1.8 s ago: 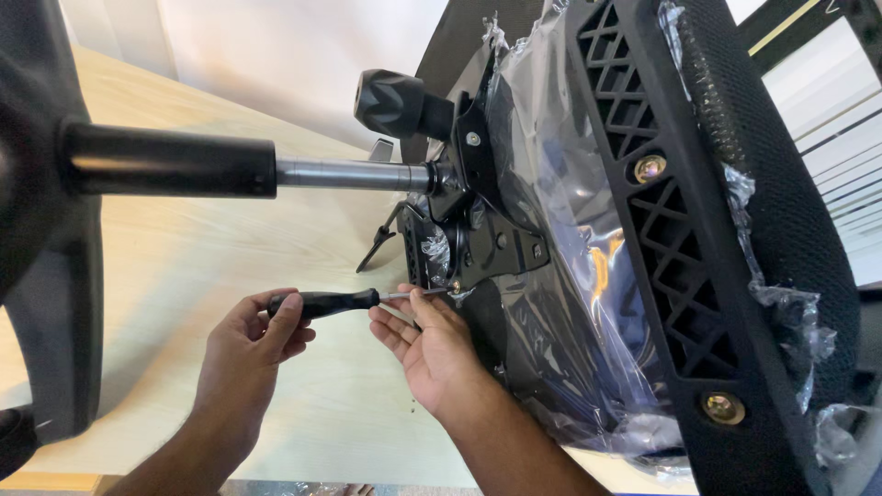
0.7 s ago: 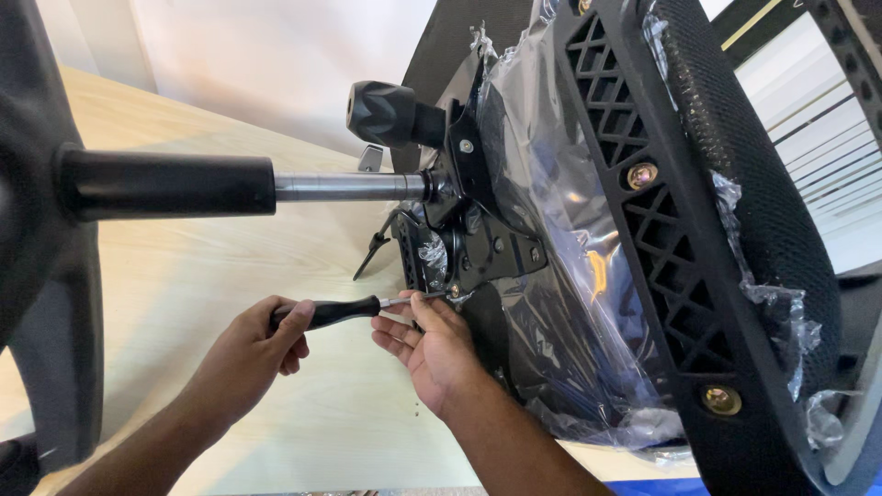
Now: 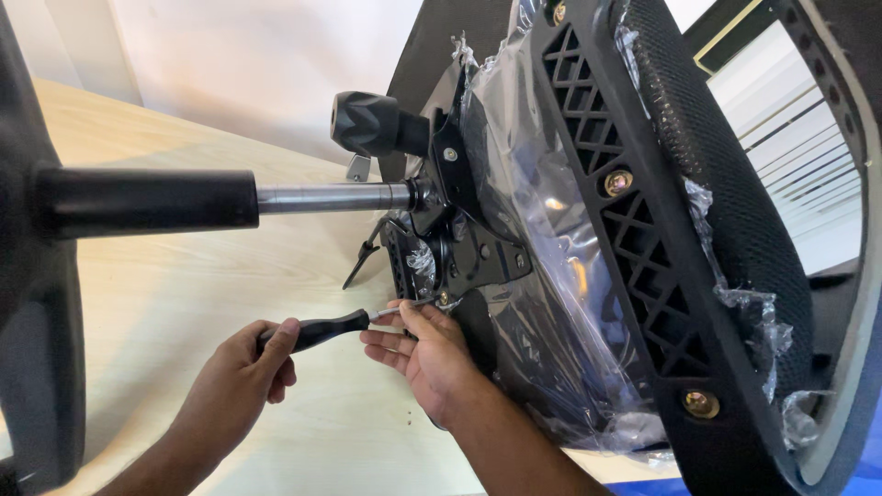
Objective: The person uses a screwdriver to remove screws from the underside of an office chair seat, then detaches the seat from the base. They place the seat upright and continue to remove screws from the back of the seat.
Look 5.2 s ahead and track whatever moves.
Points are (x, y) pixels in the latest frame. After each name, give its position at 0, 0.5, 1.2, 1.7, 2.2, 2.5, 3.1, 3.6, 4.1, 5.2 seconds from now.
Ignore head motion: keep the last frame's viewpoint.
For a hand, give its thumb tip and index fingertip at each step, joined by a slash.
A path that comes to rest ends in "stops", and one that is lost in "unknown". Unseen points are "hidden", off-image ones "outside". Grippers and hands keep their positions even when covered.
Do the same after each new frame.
black-handled screwdriver: (347, 322) (350, 321) (356, 319) (356, 319) (355, 319) (358, 319) (359, 314) (358, 314) (360, 319) (362, 309)
left hand: (300, 317)/(295, 356) (290, 318)/(305, 342) (296, 315)/(311, 351) (291, 306)/(300, 351) (287, 309)/(303, 351) (301, 314)/(296, 351) (310, 295)/(302, 332) (310, 304)/(296, 339) (313, 317)/(292, 349) (301, 303)/(287, 326)
right hand: (410, 301)/(392, 307) (413, 302)/(393, 306) (419, 298)/(401, 303) (417, 300)/(398, 306) (417, 302)/(398, 306) (421, 301)/(403, 304) (420, 303)/(401, 305) (423, 303)/(408, 304) stops

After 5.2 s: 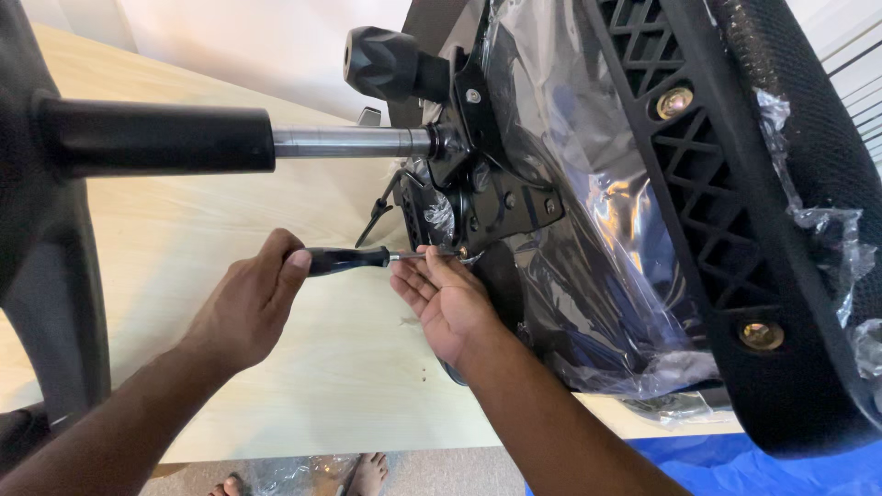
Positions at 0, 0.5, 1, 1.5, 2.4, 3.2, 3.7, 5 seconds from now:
black-handled screwdriver: (368, 258) (368, 268) (368, 273) (365, 275) (365, 275) (367, 273) (367, 278) (368, 268)
left hand: (306, 248)/(294, 274) (310, 285)/(299, 275) (314, 294)/(308, 269) (309, 279)/(296, 269) (314, 271)/(295, 307) (310, 273)/(293, 289) (316, 286)/(294, 305) (307, 281)/(300, 261)

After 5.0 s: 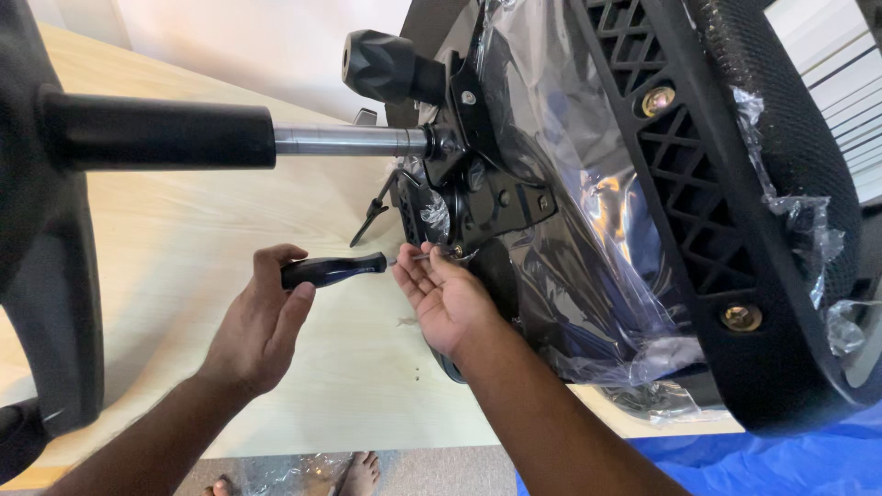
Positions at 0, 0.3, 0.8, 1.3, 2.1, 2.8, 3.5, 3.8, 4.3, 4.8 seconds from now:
left hand: (304, 279)/(297, 259) (309, 264)/(292, 286) (307, 276)/(297, 279) (316, 295)/(307, 279) (309, 269)/(293, 291) (309, 278)/(298, 279) (311, 284)/(306, 299) (305, 279)/(300, 297) (308, 276)/(301, 293) (295, 284)/(306, 290)

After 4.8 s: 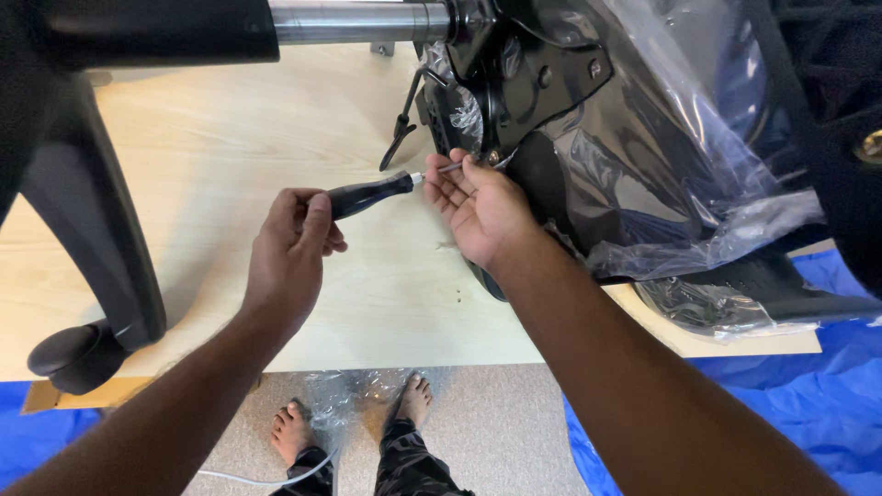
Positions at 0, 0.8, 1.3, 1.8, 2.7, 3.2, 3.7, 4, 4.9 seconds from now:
black-handled screwdriver: (391, 186) (280, 219) (380, 216) (407, 200) (421, 187) stops
left hand: (321, 197)/(333, 206) (511, 321)/(576, 392) (320, 299)/(332, 291) (345, 224)/(349, 230) (362, 178)/(364, 228) (359, 173)/(355, 208) (375, 198)/(358, 194) (368, 186)/(360, 213) (366, 195)/(351, 195)
right hand: (468, 156)/(456, 156) (250, 136)/(252, 150) (443, 148)/(430, 158) (483, 164)/(471, 162) (494, 163)/(476, 163) (491, 163)/(477, 166) (492, 164)/(481, 163) stops

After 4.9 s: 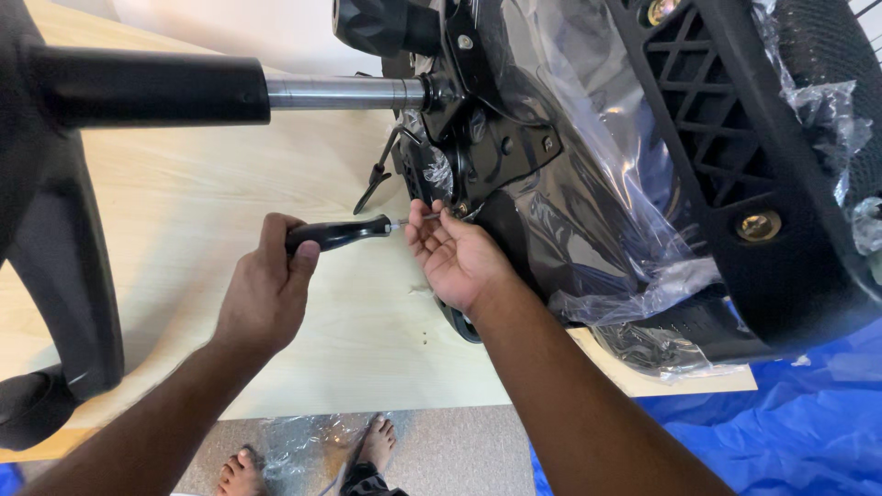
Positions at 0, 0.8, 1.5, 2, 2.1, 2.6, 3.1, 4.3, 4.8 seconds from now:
left hand: (311, 240)/(297, 238) (301, 206)/(293, 262) (308, 218)/(299, 259) (307, 224)/(292, 254) (310, 229)/(293, 259) (310, 228)/(298, 227) (307, 234)/(297, 223) (318, 249)/(308, 229) (309, 233)/(306, 239)

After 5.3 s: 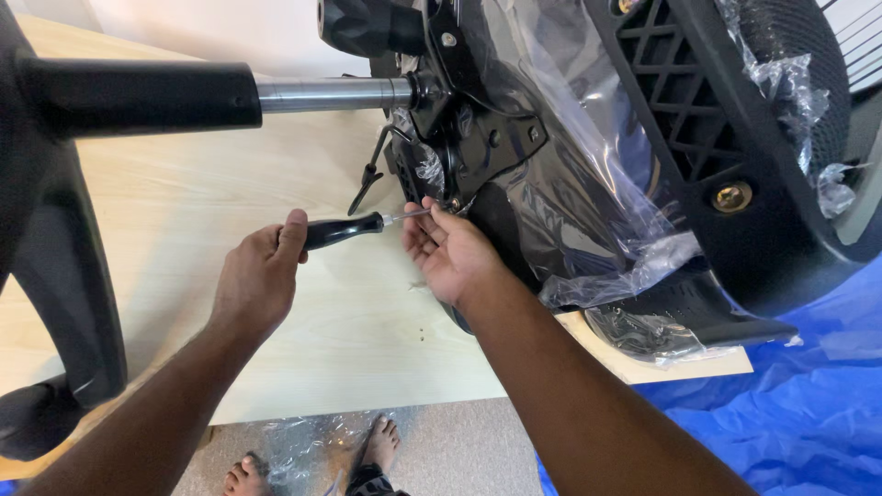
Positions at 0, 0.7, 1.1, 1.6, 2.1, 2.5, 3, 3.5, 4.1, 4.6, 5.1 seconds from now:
left hand: (296, 214)/(298, 269) (294, 200)/(293, 258) (312, 228)/(303, 237) (310, 205)/(295, 272) (308, 213)/(291, 245) (303, 225)/(291, 223) (297, 212)/(295, 273) (310, 245)/(298, 225) (296, 214)/(297, 261) (301, 208)/(300, 244) (311, 240)/(300, 234)
right hand: (438, 208)/(427, 207) (431, 224)/(420, 221) (438, 203)/(426, 202) stops

